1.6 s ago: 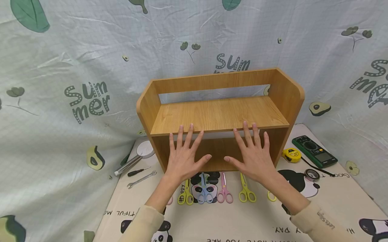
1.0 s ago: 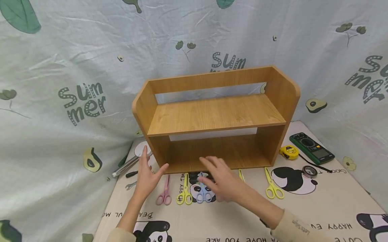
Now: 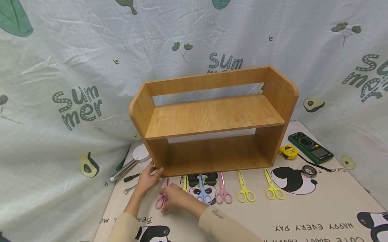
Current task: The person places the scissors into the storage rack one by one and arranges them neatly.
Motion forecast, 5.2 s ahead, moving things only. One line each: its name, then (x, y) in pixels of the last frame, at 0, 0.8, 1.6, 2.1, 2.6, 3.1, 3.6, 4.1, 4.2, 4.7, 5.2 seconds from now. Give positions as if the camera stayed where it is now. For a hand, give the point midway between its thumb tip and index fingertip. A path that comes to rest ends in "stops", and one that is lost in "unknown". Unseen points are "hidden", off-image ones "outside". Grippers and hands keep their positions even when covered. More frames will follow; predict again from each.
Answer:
pink scissors: (163, 198) (161, 198) (160, 200) (157, 201) (161, 205) (158, 200) (151, 169) (149, 142) (149, 141) (151, 131) (153, 131)
left hand: (157, 163) (159, 166) (158, 166) (159, 166) (159, 167) (159, 167) (156, 172) (160, 167) stops
right hand: (159, 203) (161, 204) (159, 205) (158, 206) (162, 210) (157, 209) (151, 178) (152, 146) (153, 142) (155, 132) (154, 131)

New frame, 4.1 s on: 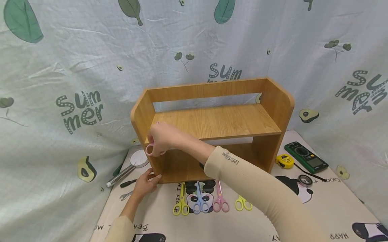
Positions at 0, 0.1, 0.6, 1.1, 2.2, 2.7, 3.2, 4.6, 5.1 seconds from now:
pink scissors: (150, 147) (150, 145) (153, 136) (155, 136) (156, 136) (156, 134) (158, 132) stops
right hand: (153, 150) (153, 147) (156, 137) (154, 136) (155, 136) (151, 130) (158, 159) (178, 210) (178, 210)

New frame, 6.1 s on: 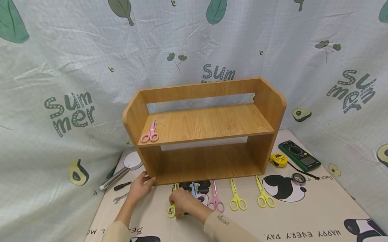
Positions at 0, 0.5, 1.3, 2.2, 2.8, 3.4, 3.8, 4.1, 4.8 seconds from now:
yellow scissors: (173, 206) (172, 205) (170, 208) (164, 183) (164, 151) (163, 136) (168, 130) (172, 131) (173, 132)
right hand: (172, 212) (172, 211) (170, 217) (162, 192) (161, 160) (162, 140) (168, 133) stops

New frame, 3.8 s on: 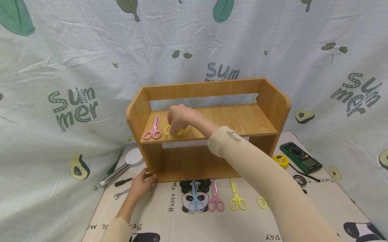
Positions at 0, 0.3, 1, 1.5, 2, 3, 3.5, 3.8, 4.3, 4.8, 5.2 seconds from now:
right hand: (171, 131) (172, 131) (172, 132) (172, 132) (172, 132) (173, 135) (180, 189) (187, 205) (192, 209) stops

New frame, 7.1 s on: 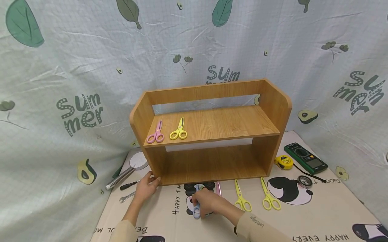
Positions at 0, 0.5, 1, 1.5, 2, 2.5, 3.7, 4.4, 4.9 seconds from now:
blue scissors: (197, 207) (195, 201) (193, 188) (192, 168) (193, 146) (194, 132) (198, 130) stops
right hand: (195, 212) (193, 209) (191, 198) (190, 178) (191, 153) (193, 137) (196, 134) stops

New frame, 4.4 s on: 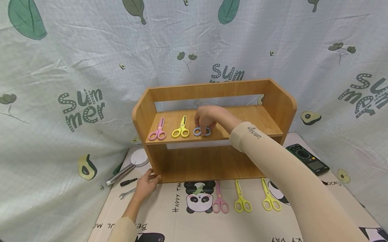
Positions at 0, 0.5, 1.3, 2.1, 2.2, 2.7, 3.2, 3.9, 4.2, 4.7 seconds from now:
right hand: (198, 132) (197, 132) (202, 168) (214, 209) (213, 207) (213, 207) stops

